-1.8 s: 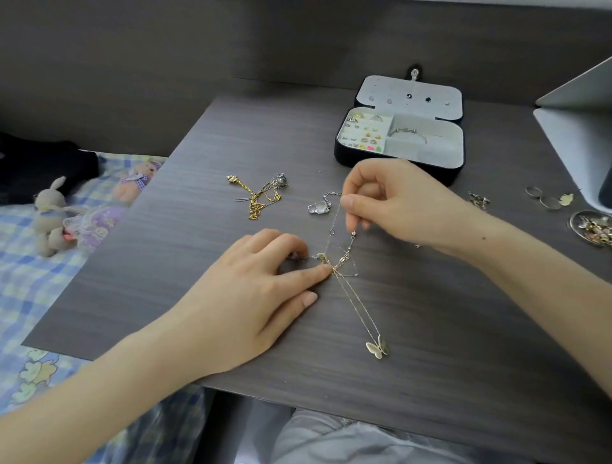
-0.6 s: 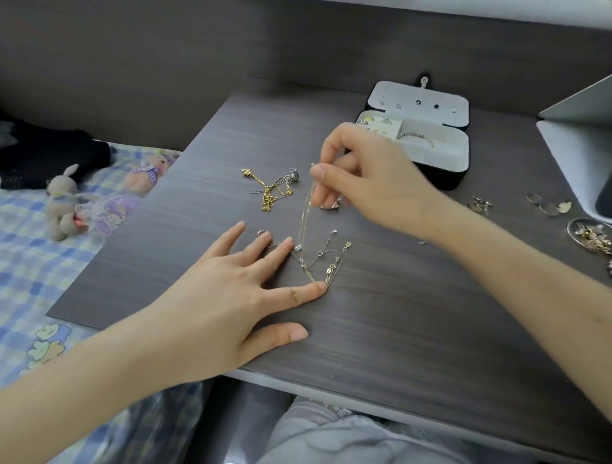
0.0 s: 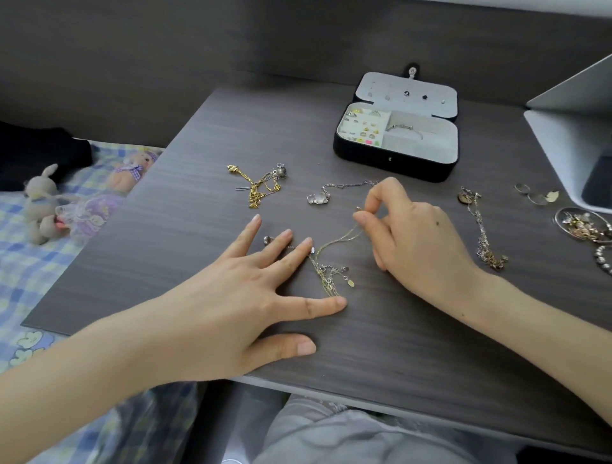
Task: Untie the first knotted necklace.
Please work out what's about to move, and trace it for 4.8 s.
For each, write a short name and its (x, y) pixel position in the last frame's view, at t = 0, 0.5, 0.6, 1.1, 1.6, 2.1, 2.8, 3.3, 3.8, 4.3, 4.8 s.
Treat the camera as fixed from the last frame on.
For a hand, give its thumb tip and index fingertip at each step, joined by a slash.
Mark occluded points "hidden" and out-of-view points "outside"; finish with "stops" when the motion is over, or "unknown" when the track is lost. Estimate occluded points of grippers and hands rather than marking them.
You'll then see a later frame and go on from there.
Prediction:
tangled gold and silver necklace with butterfly pendant: (323, 266) (328, 264) (327, 262) (334, 272) (334, 272) (334, 274) (334, 273) (332, 268) stops
left hand: (317, 327)/(340, 288) (317, 334)/(335, 280) (312, 334)/(329, 278) (318, 278)/(324, 259) (315, 282)/(322, 257) (318, 279)/(326, 269) (321, 274)/(326, 264) (315, 266)/(321, 253) (312, 264)/(314, 257) (311, 266)/(316, 259) (315, 261)/(323, 266)
right hand: (353, 208)/(365, 208) (352, 203)/(353, 198) (351, 204)/(352, 199) (348, 270)/(345, 258) (366, 305)/(376, 304) (326, 259)/(338, 263) (329, 261)/(340, 264) (329, 253)/(337, 258) (324, 257)/(337, 259) (347, 254)/(326, 261) (348, 252)/(327, 269)

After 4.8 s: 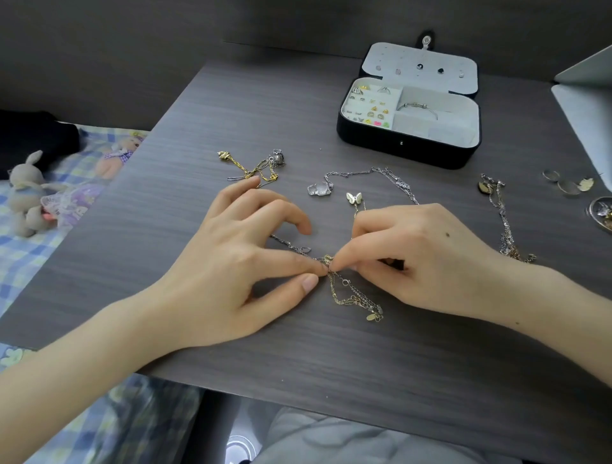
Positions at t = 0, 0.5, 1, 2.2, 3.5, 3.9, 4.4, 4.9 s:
left hand: (315, 265)/(325, 268) (317, 253)/(316, 267) (314, 258)/(307, 269) (313, 266)/(300, 275) (318, 269)/(304, 275) (319, 260)/(306, 260) (321, 265)/(312, 268) (320, 266)/(316, 272)
right hand: (354, 253)/(329, 271) (349, 253)/(334, 269) (351, 254)/(329, 266) (381, 242)/(353, 254) (364, 258)/(359, 264) (371, 245)/(368, 251) (357, 255)/(353, 258) (363, 256)/(349, 265)

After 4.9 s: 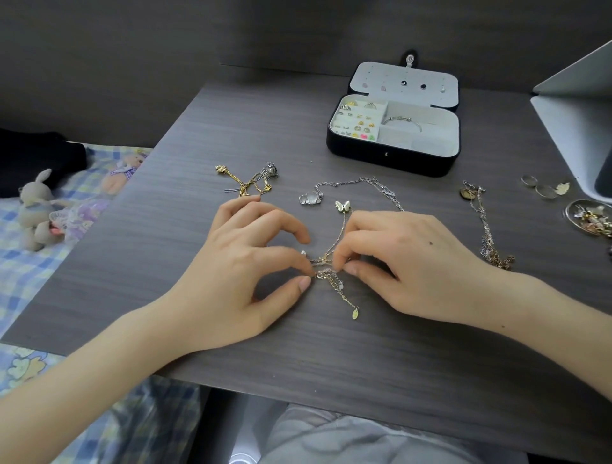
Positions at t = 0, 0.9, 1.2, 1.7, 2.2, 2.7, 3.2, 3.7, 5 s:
tangled gold and silver necklace with butterfly pendant: (324, 266) (326, 273) (329, 271) (327, 271) (324, 278) (317, 279) (326, 272) (321, 268) (326, 260)
left hand: (309, 269)/(306, 276) (317, 272)/(310, 274) (315, 267)/(306, 274) (288, 285)/(281, 290) (309, 270)/(304, 271) (291, 257)/(288, 261) (289, 248)/(280, 259) (291, 230)/(290, 242) (304, 240)/(300, 246)
right hand: (350, 259)/(338, 268) (343, 270)/(346, 269) (346, 265)/(355, 272) (389, 276)/(393, 283) (341, 268)/(360, 263) (354, 263)/(380, 253) (379, 273)/(375, 246) (313, 248)/(309, 258) (330, 242)/(343, 256)

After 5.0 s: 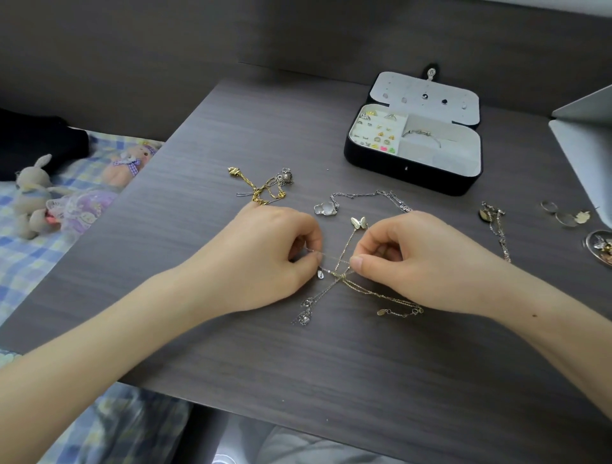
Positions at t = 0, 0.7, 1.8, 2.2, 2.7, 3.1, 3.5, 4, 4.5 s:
tangled gold and silver necklace with butterfly pendant: (341, 276) (366, 242) (364, 240) (364, 245) (297, 266) (342, 246) (344, 244) (348, 241) (333, 232)
left hand: (320, 254)/(315, 260) (340, 212)/(323, 213) (340, 210)/(326, 215) (340, 220)/(316, 222) (337, 219)/(325, 225) (355, 212)/(347, 216) (364, 210)/(369, 209) (344, 254)/(330, 242) (323, 233)/(313, 240)
right hand: (346, 257)/(359, 273) (378, 205)/(382, 219) (352, 214)/(362, 217) (350, 213)/(358, 219) (298, 296)/(285, 299) (341, 221)/(339, 213) (330, 227)/(334, 229) (335, 211)/(344, 219) (340, 204)/(346, 217)

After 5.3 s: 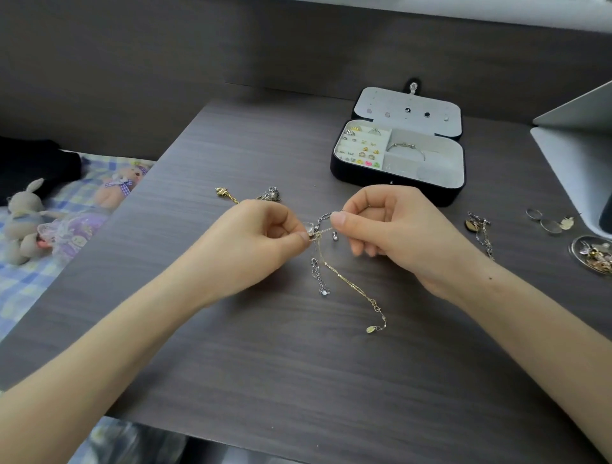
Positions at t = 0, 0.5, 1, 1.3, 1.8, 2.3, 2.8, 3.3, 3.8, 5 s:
tangled gold and silver necklace with butterfly pendant: (319, 245) (320, 246) (324, 241) (324, 242) (326, 245) (321, 241) (319, 240) (322, 240) (323, 240) (322, 268)
left hand: (311, 233)/(302, 247) (310, 235)/(314, 240) (305, 235)/(302, 255) (317, 236)/(314, 236) (320, 227)/(326, 243) (315, 223)/(329, 238) (322, 239)/(320, 243) (309, 241)/(306, 243) (311, 243)/(307, 247) (330, 262)/(312, 277)
right hand: (327, 215)/(340, 227) (332, 219)/(345, 233) (336, 214)/(349, 231) (334, 220)/(349, 236) (325, 217)/(340, 225) (329, 225)/(330, 235) (327, 229)/(329, 239) (342, 233)/(346, 237) (352, 244)/(357, 241) (330, 322)/(294, 300)

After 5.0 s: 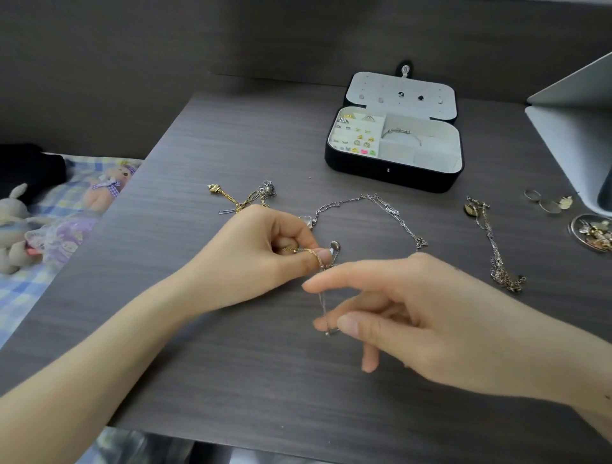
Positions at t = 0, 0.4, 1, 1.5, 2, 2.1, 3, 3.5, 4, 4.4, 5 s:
tangled gold and silver necklace with butterfly pendant: (323, 262) (328, 262) (338, 268) (340, 268) (338, 265) (339, 269) (335, 267) (333, 257) (330, 243) (329, 244) (314, 250)
left hand: (332, 256)/(313, 272) (338, 253)/(331, 267) (316, 254)/(336, 271) (338, 264)/(336, 273) (328, 263)/(327, 272) (328, 263)/(327, 272) (323, 255)/(322, 263) (321, 243)/(325, 252) (314, 230)/(312, 238) (312, 229)/(312, 235) (292, 237)/(285, 232)
right hand: (336, 318)/(297, 298) (323, 272)/(327, 252) (325, 269)/(336, 271) (342, 267)/(342, 264) (356, 270)/(360, 270) (356, 276)/(357, 273) (352, 258)/(352, 261) (364, 254)/(366, 252) (360, 234)/(367, 241) (354, 222)/(356, 226) (344, 244)/(349, 247)

